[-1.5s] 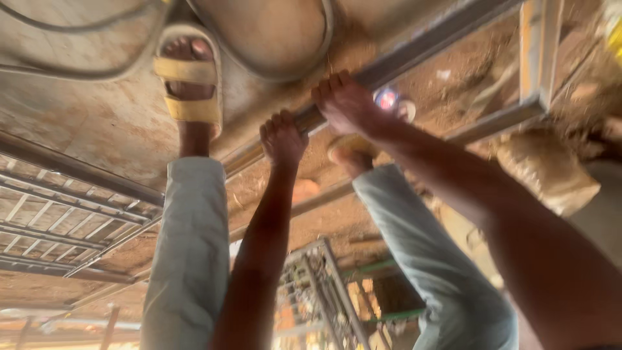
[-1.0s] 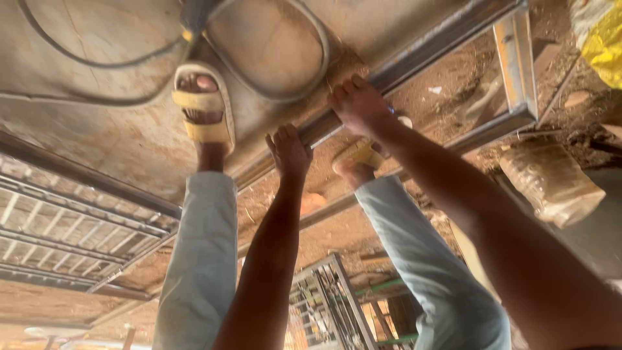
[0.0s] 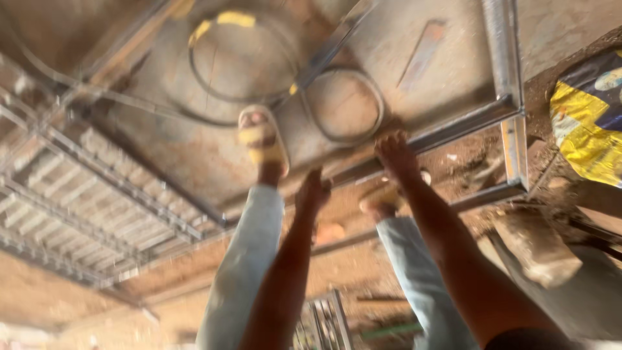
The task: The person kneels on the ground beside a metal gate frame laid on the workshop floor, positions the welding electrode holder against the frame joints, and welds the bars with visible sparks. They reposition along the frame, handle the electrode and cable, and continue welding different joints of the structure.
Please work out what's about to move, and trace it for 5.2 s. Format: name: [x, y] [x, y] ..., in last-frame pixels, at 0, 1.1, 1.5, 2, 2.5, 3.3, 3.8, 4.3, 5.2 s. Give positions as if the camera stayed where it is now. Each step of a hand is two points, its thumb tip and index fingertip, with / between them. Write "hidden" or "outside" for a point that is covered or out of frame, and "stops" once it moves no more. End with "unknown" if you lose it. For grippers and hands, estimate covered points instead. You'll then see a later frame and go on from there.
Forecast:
welding electrode holder with cable: [328, 52] [328, 52] [328, 52] [328, 52] [328, 52] [328, 52] [328, 52] [328, 52] [377, 132]
left hand: [330, 180]/[319, 166] [276, 179]/[274, 175] [266, 184]/[270, 187] [252, 169]/[252, 166] [235, 179]/[240, 175] outside unknown
right hand: [387, 168]/[379, 145] [348, 109]/[353, 99] [354, 112]/[367, 89] [352, 115]/[357, 74] [559, 4]/outside outside [267, 88]/[282, 99] [305, 46]/[291, 70] [359, 114]/[342, 111]

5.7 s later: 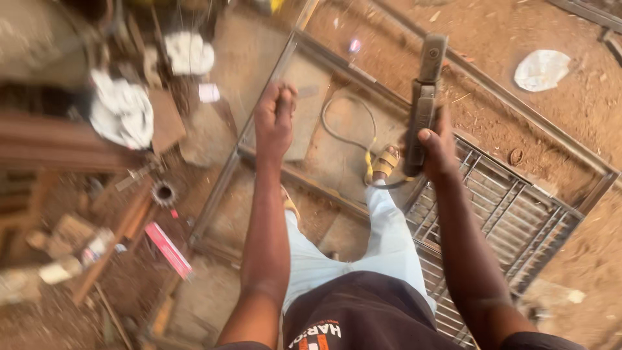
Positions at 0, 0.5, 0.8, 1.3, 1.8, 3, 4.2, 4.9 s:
welding electrode holder with cable: [425, 102] [450, 125] [448, 120] [455, 120] [475, 103] [490, 99] [451, 114] [435, 89]
long welding electrode rod: [284, 66] [372, 106] [385, 98] [377, 90] [401, 88] [442, 74] [404, 79] [359, 71]
left hand: [290, 95]/[297, 95] [366, 110]/[356, 108] [381, 99]/[370, 100] [382, 89]/[362, 90] [423, 88]/[401, 89] [397, 136]/[387, 134] [368, 119]/[393, 117] [369, 118]/[393, 117]
right hand: [424, 133]/[425, 109] [470, 144]/[431, 128] [487, 130]/[441, 119] [458, 146]/[445, 127] [484, 130]/[483, 110] [484, 122]/[501, 94] [448, 126]/[446, 117] [431, 89]/[427, 87]

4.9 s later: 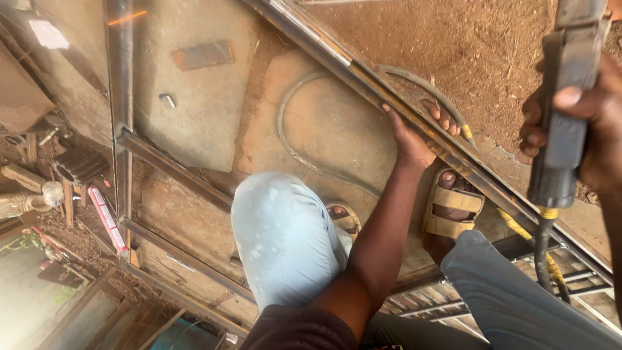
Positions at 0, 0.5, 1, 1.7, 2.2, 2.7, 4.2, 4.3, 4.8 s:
welding electrode holder with cable: [571, 97] [539, 120] [536, 115] [550, 113] [570, 98] [534, 123] [579, 100] [585, 109] [573, 96]
long welding electrode rod: [340, 2] [421, 29] [409, 29] [423, 22] [439, 2] [411, 36] [408, 2] [397, 1] outside
right hand: [548, 107]/[550, 81] [476, 182]/[552, 122] [477, 178]/[544, 116] [486, 179]/[548, 104] [523, 149]/[554, 111] [478, 190]/[541, 114] [542, 147]/[545, 142] [552, 138]/[543, 137] [532, 144]/[545, 131]

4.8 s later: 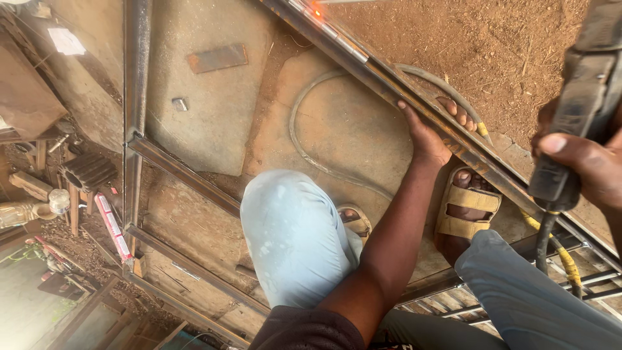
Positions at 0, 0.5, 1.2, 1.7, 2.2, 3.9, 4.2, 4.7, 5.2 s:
welding electrode holder with cable: [588, 92] [572, 95] [579, 83] [618, 79] outside outside outside [603, 148] [512, 130]
long welding electrode rod: [350, 1] [382, 2] outside outside hidden outside outside [487, 40] [407, 43]
left hand: [394, 106]/[448, 113] [395, 106]/[449, 112] [396, 103]/[449, 109] [390, 102]/[443, 105] [386, 95]/[435, 99] outside [413, 114]/[400, 102] [368, 94]/[425, 92] [367, 102]/[423, 97]
right hand: [548, 141]/[559, 128] [542, 127]/[564, 89] [557, 107]/[559, 76] [572, 118]/outside outside outside outside [532, 210]/[597, 148] [466, 186]/[529, 126]

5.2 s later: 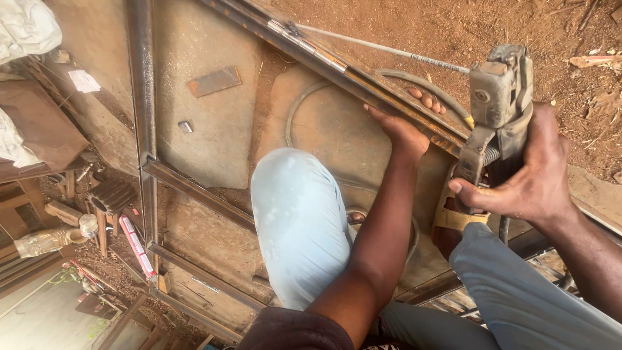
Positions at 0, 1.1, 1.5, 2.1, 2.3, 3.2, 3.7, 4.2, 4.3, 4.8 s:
welding electrode holder with cable: [498, 122] [505, 110] [556, 118] [567, 129] [564, 130] [567, 124] [565, 121] [594, 200] [600, 207] [442, 180]
long welding electrode rod: [386, 49] [401, 44] [440, 26] [446, 52] [449, 53] [455, 47] [458, 47] outside outside [369, 111]
left hand: [361, 107]/[415, 97] [363, 104]/[417, 95] [362, 105]/[417, 96] [360, 108]/[416, 96] [360, 108]/[415, 95] [362, 107]/[413, 92] [361, 104]/[415, 92] [383, 86]/[425, 86] [387, 82]/[432, 79] [450, 70]/[481, 71]
right hand: [459, 181]/[515, 117] [464, 172]/[516, 110] [506, 175]/[554, 123] [528, 189]/[532, 173] [526, 186]/[529, 168] [532, 182]/[540, 194] [527, 179]/[527, 165] [553, 235]/[578, 174] [545, 238]/[581, 191] [445, 196]/[455, 160]

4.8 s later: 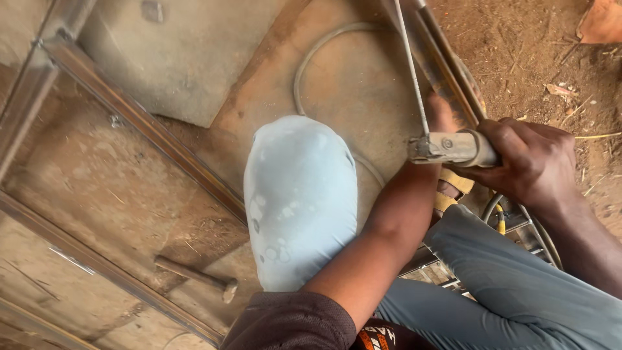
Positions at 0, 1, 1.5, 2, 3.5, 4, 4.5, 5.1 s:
welding electrode holder with cable: [462, 149] [442, 122] [447, 118] [465, 181] [470, 183] [463, 186] [475, 229] outside
long welding electrode rod: [411, 66] [401, 53] [406, 46] [419, 92] [431, 104] [422, 106] [451, 107] outside
left hand: [444, 75]/[468, 82] [446, 63]/[466, 65] [436, 65]/[452, 64] [425, 75]/[466, 74] [325, 107]/[350, 93] unknown
right hand: [456, 165]/[484, 129] [438, 145]/[458, 104] [438, 151]/[461, 103] [464, 200]/[487, 164] [463, 208]/[488, 170] [462, 207]/[485, 170] [491, 240]/[512, 207] [570, 258]/outside

